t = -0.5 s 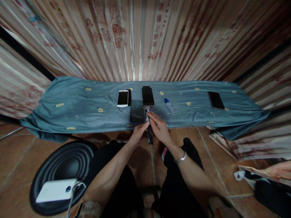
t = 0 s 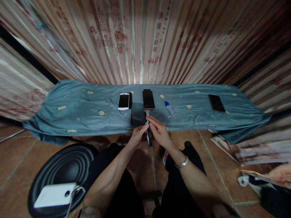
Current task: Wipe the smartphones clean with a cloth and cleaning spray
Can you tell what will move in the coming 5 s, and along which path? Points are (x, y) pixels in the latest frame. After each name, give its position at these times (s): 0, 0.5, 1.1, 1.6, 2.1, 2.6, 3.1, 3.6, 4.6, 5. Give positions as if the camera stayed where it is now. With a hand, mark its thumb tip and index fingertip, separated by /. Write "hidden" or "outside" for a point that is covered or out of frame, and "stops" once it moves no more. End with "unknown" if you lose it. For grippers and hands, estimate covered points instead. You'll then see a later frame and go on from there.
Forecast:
black smartphone with blue edge: (148, 133) (151, 134) (150, 133) (150, 132) (148, 130) (148, 130) (145, 127) (141, 125) (147, 130) (149, 133)
small white cleaning cloth: (147, 115) (149, 115) (148, 114) (147, 115) (144, 119) (145, 118) (147, 117) (144, 121) (146, 115) (149, 114)
left hand: (149, 124)/(151, 127) (153, 128)/(154, 129) (152, 129)/(153, 127) (153, 130)/(153, 127) (150, 127)/(151, 124) (150, 126)/(151, 123) (145, 123)/(147, 126) (140, 119)/(143, 123) (148, 123)/(150, 126) (151, 126)/(154, 129)
right hand: (151, 123)/(145, 117) (152, 122)/(147, 114) (152, 121)/(148, 113) (152, 122)/(148, 113) (150, 121)/(146, 114) (150, 121)/(146, 114) (148, 124)/(143, 118) (146, 127)/(140, 122) (150, 126)/(144, 119) (151, 124)/(146, 115)

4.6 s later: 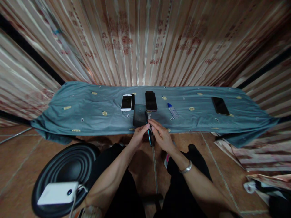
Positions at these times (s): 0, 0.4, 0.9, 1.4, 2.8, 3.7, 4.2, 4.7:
black smartphone with blue edge: (150, 131) (152, 134) (152, 133) (146, 127) (145, 124) (140, 122) (144, 125) (144, 125)
small white cleaning cloth: (149, 116) (151, 116) (153, 120) (149, 122) (147, 125) (148, 129) (148, 125) (148, 126)
left hand: (150, 124)/(153, 127) (153, 127)/(156, 130) (153, 128)/(154, 133) (145, 122)/(149, 125) (146, 120)/(148, 122) (138, 116)/(143, 120) (144, 120)/(147, 121) (144, 121)/(147, 122)
right hand: (152, 127)/(146, 120) (153, 125)/(148, 116) (154, 123)/(150, 114) (151, 127)/(145, 121) (149, 129)/(145, 124) (148, 130)/(145, 127) (149, 128)/(145, 123) (149, 129)/(145, 124)

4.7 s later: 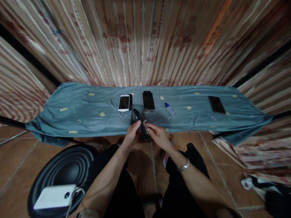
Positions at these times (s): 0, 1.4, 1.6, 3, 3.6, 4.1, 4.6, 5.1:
black smartphone with blue edge: (142, 125) (139, 123) (139, 122) (138, 120) (138, 114) (137, 115) (136, 117) (138, 117)
small white cleaning cloth: (146, 126) (147, 130) (147, 133) hidden (141, 124) (141, 127) (142, 130) (148, 133)
left hand: (142, 121)/(144, 123) (139, 118)/(140, 121) (141, 117)/(139, 118) (131, 125)/(132, 119) (131, 125)/(132, 120) (131, 123)/(131, 119) (131, 119)/(131, 120) (135, 119)/(134, 120)
right hand: (147, 129)/(143, 125) (142, 135)/(140, 125) (144, 133)/(140, 125) unknown

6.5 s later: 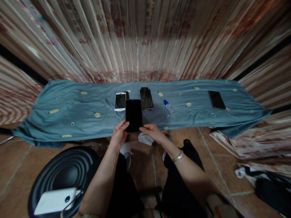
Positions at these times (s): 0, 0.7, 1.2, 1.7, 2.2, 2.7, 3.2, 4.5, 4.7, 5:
black smartphone with blue edge: (134, 116) (146, 124) (148, 125) (147, 130) (144, 138) (147, 131) (152, 123) (147, 115) (145, 113) (147, 108)
small white cleaning cloth: (145, 139) (158, 125) (157, 125) (156, 128) (152, 133) (155, 128) (161, 122) (160, 133) (159, 135) (156, 130)
left hand: (131, 122)/(130, 119) (140, 128)/(139, 124) (141, 130)/(140, 125) (139, 125)/(142, 130) (137, 122)/(137, 128) (138, 124)/(142, 130) (147, 134)/(145, 135) (145, 129)/(144, 127) (144, 127)/(142, 125) (145, 120)/(143, 119)
right hand: (137, 128)/(144, 134) (159, 109)/(158, 117) (157, 110)/(160, 118) (154, 113)/(157, 121) (146, 121)/(148, 127) (153, 114)/(157, 121) (162, 108)/(165, 117) (152, 122)/(156, 127) (150, 126)/(152, 128) (150, 120)/(150, 121)

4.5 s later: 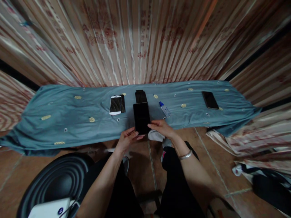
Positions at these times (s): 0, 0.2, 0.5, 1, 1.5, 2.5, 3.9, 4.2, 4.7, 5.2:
black smartphone with blue edge: (142, 118) (140, 116) (141, 112) (143, 104) (142, 102) stops
small white cleaning cloth: (156, 136) (154, 138) (152, 133) (149, 123) (149, 118) (149, 118) (145, 119) (143, 119) stops
clear spray bottle with blue cap: (165, 110) (165, 110) (165, 110) (165, 110) (165, 110) (165, 110) (164, 109) (162, 108) (158, 121) (150, 122)
left hand: (141, 133)/(140, 130) (139, 130)/(137, 128) (140, 124)/(138, 122) (140, 113)/(138, 111) (140, 109)/(138, 108) (140, 111)/(137, 107) (145, 118)/(145, 116) (142, 116)/(141, 114) (139, 115)/(137, 115) (141, 118)/(142, 115)
right hand: (147, 125)/(152, 130) (145, 129)/(148, 131) (146, 123)/(146, 124) (146, 113)/(146, 116) (146, 108)/(146, 111) (146, 109)/(146, 106) (163, 107)/(164, 102) (159, 109)/(159, 108) (155, 116)/(148, 111) (148, 126)/(142, 116)

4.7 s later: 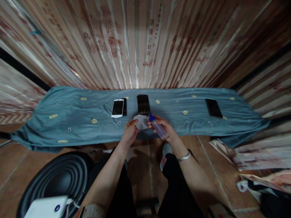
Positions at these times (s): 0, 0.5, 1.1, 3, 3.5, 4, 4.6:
small white cleaning cloth: (141, 122) (142, 124) (141, 124) (142, 122) (143, 122) (143, 119) (150, 112)
clear spray bottle with blue cap: (158, 127) (150, 127) (149, 127) (166, 120) (166, 120) (166, 120) hidden
white smartphone: (118, 108) (118, 108) (118, 108) (118, 108) (116, 108) (114, 108) (135, 118)
left hand: (140, 119)/(138, 119) (141, 123)/(142, 120) (141, 123)/(141, 120) (128, 117)/(125, 114) unknown
right hand: (155, 122)/(149, 116) (148, 131)/(143, 120) (146, 131)/(142, 122) (145, 121)/(146, 120) (147, 119)/(146, 118) (148, 118)/(147, 117) (154, 110)/(153, 109)

